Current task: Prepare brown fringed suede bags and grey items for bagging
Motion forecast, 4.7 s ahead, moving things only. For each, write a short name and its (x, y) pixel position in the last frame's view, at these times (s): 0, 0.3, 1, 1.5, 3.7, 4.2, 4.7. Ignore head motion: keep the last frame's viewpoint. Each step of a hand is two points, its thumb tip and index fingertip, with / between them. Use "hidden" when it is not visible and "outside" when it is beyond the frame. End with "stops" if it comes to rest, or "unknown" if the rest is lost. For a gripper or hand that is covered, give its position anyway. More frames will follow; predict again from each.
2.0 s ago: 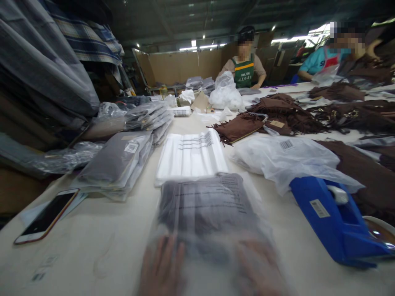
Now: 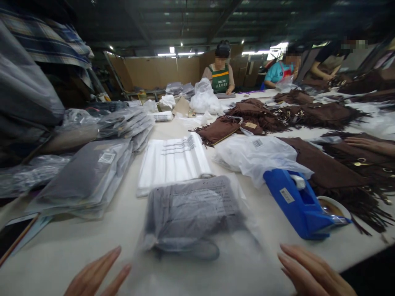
grey item in translucent plastic bag: (194, 214) (195, 214) (197, 218) (194, 222) hidden hidden (186, 228)

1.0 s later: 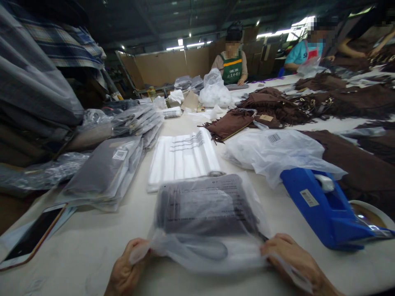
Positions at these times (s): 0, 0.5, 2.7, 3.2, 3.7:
grey item in translucent plastic bag: (205, 214) (202, 218) hidden hidden (194, 223)
left hand: (144, 250)/(149, 245) (140, 251)/(142, 250) unknown
right hand: (270, 261)/(262, 259) (272, 248)/(267, 240) (371, 205)/(373, 224) outside/(373, 261) (295, 258)/(298, 271)

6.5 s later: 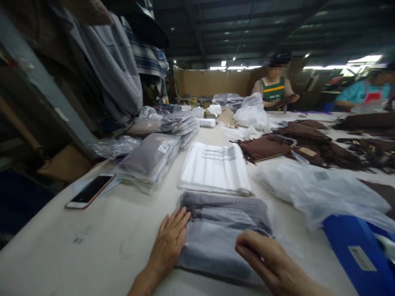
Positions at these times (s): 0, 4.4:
grey item in translucent plastic bag: (223, 234) (146, 151)
brown fringed suede bag: (265, 148) (263, 181)
left hand: (183, 227)/(191, 213) (237, 172)/(266, 138)
right hand: (227, 240)/(231, 255) (291, 163)/(280, 157)

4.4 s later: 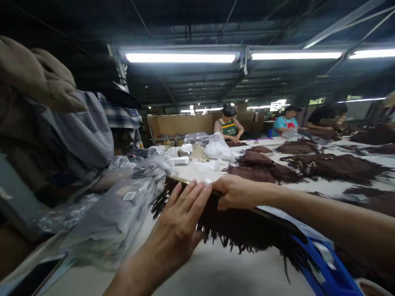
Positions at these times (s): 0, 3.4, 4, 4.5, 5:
brown fringed suede bag: (231, 218) hidden outside outside outside

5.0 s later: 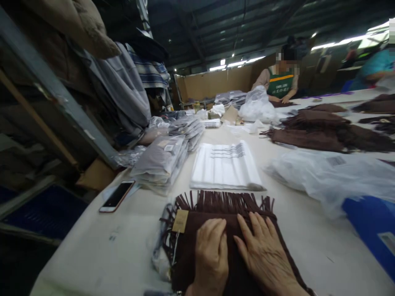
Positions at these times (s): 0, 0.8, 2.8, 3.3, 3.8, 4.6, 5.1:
left hand: (214, 233)/(218, 221) (137, 253)/(134, 256) (176, 247)/(191, 244) (183, 231)/(185, 224) (177, 218)/(184, 217) (248, 292)/(243, 249) (183, 229)/(195, 221)
right hand: (237, 233)/(238, 216) (240, 235)/(239, 216) (251, 241)/(238, 236) (244, 236)/(237, 220) (243, 237)/(238, 218) (244, 238)/(238, 220) (240, 237)/(239, 217)

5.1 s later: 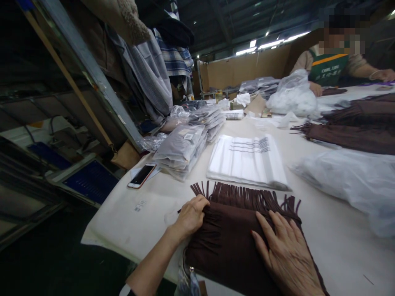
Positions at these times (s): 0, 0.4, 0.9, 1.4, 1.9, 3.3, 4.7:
brown fringed suede bag: (244, 243) (245, 243) (242, 242) (246, 241) (247, 244) (241, 240) (245, 214)
left hand: (199, 214)/(212, 209) (220, 220)/(226, 223) (197, 213)/(204, 212) (235, 244)/(243, 230) (211, 251)/(208, 231) (199, 194)/(195, 195) (212, 190)/(215, 200)
right hand: (258, 232)/(259, 214) (257, 233)/(259, 214) (259, 233)/(260, 214) (260, 235)/(260, 215) (260, 234)/(259, 215) (260, 235)/(260, 214) (287, 202)/(276, 208)

